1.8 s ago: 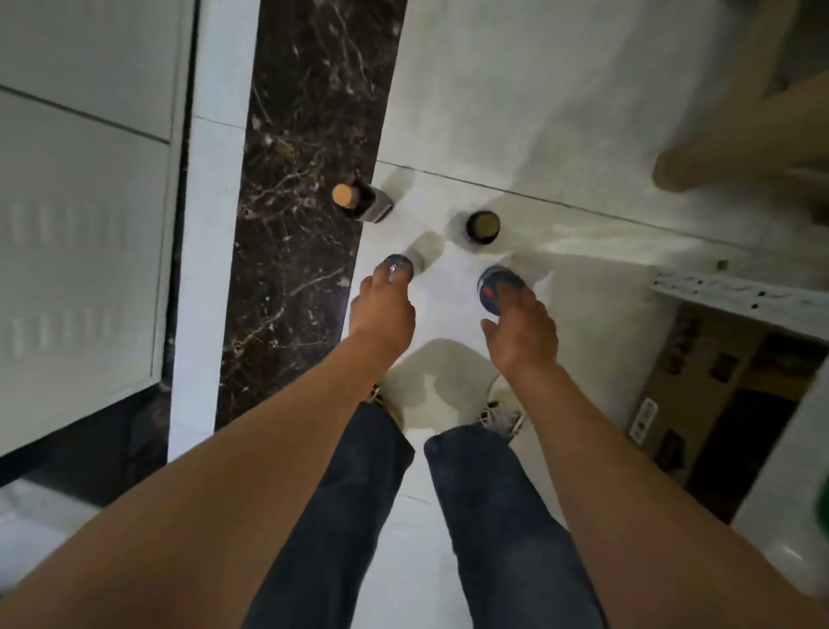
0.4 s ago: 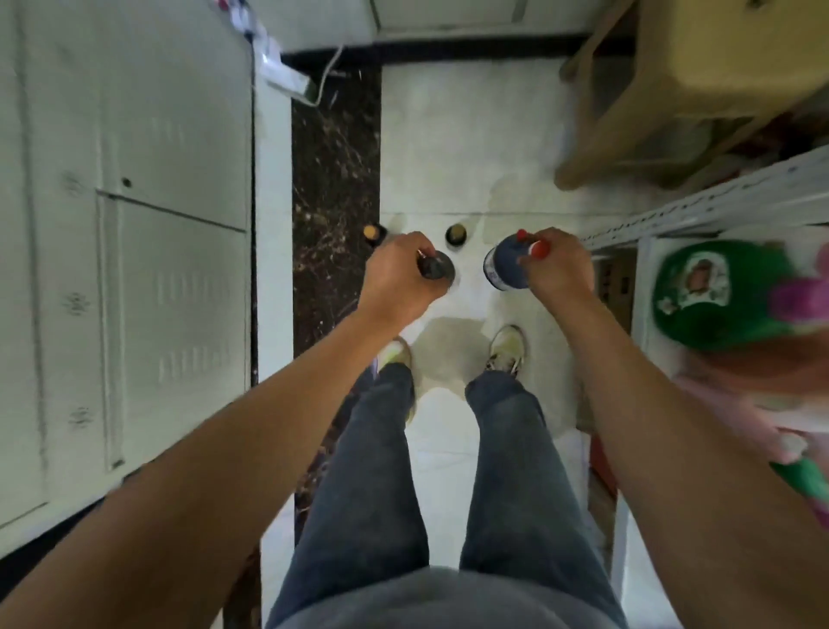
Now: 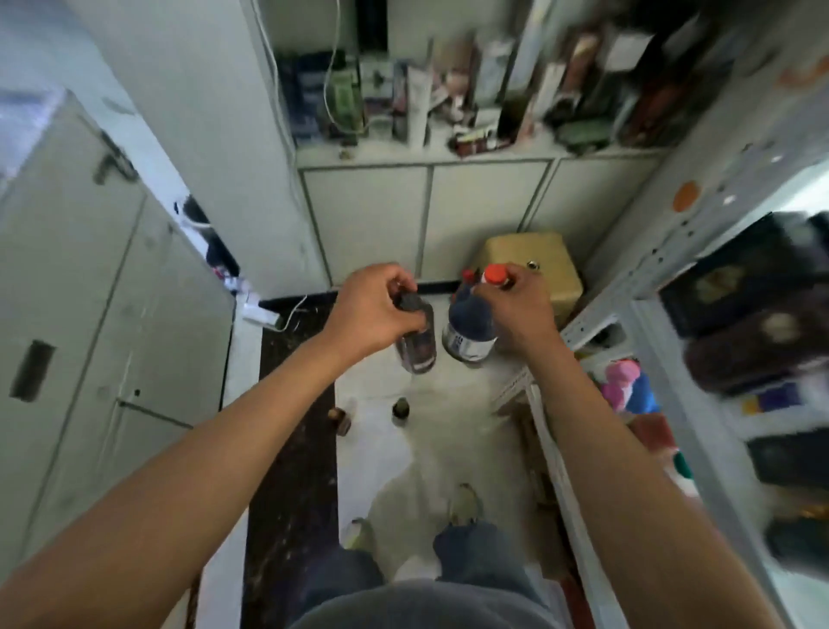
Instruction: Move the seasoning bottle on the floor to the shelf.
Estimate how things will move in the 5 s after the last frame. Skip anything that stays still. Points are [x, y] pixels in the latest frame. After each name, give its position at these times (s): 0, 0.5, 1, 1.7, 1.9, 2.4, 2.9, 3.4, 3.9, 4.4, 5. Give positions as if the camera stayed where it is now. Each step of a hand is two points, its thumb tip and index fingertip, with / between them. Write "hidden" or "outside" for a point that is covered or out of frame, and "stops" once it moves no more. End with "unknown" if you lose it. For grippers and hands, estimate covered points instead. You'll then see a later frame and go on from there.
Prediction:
slim dark bottle with gold lettering and grey cap: [414, 337] [580, 189] outside outside outside outside outside outside outside outside outside
vinegar jug with red cap and handle: [470, 322] [718, 223] hidden hidden outside outside outside outside outside hidden hidden
left hand: [424, 321]/[415, 293] [714, 25]/outside unknown
right hand: [474, 283]/[484, 291] [763, 63]/[789, 59] unknown

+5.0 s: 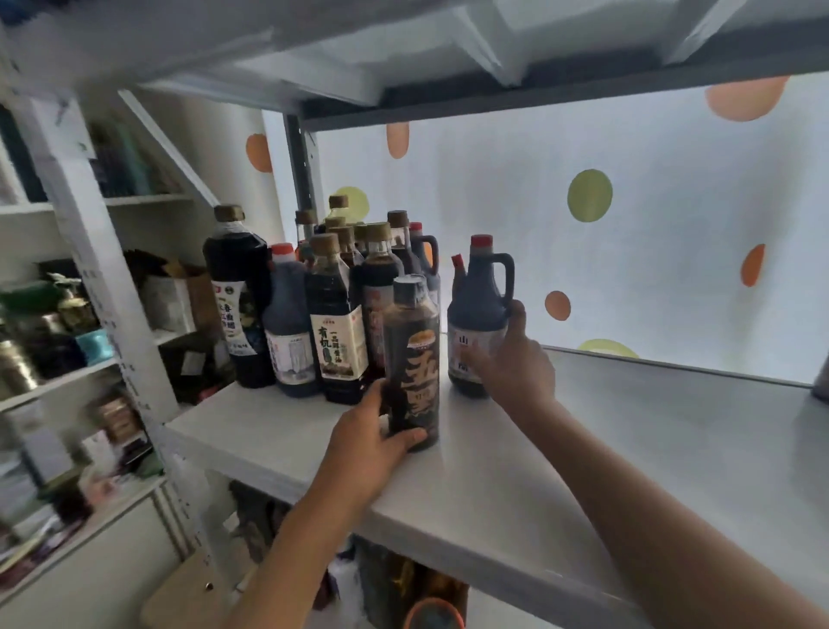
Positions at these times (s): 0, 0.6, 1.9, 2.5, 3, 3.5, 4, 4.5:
slim dark bottle with gold lettering and grey cap: [412, 363] [437, 327] [442, 305] stops
vinegar jug with red cap and handle: [478, 320] [480, 289] [449, 272] stops
left hand: [423, 425]/[396, 372] [457, 381]/[429, 351] [431, 395]/[432, 386] [262, 571]/[261, 501] outside outside outside outside
right hand: [465, 345]/[508, 305] [454, 312]/[489, 284] [450, 379]/[475, 351] [253, 565]/[279, 491] outside outside outside outside

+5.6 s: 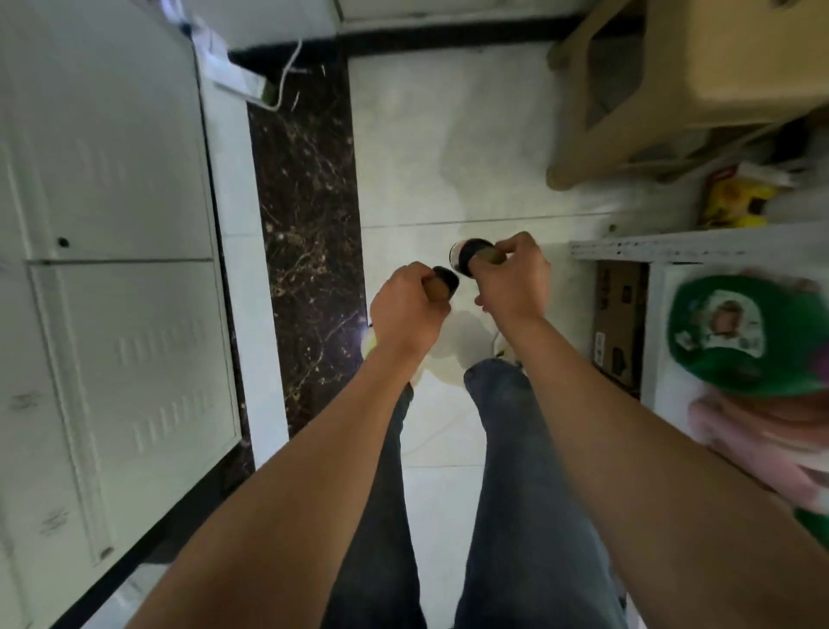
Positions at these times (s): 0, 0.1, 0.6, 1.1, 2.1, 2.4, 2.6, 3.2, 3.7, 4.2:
square dark bottle with orange cap and maroon label: [442, 281] [453, 267] hidden hidden hidden hidden hidden hidden hidden hidden
round dark bottle with red and yellow label: [471, 257] [495, 246] hidden hidden hidden hidden hidden hidden hidden hidden
left hand: [441, 294]/[433, 279] [459, 277]/[450, 263] unknown
right hand: [483, 259]/[493, 253] [522, 246]/[537, 238] unknown

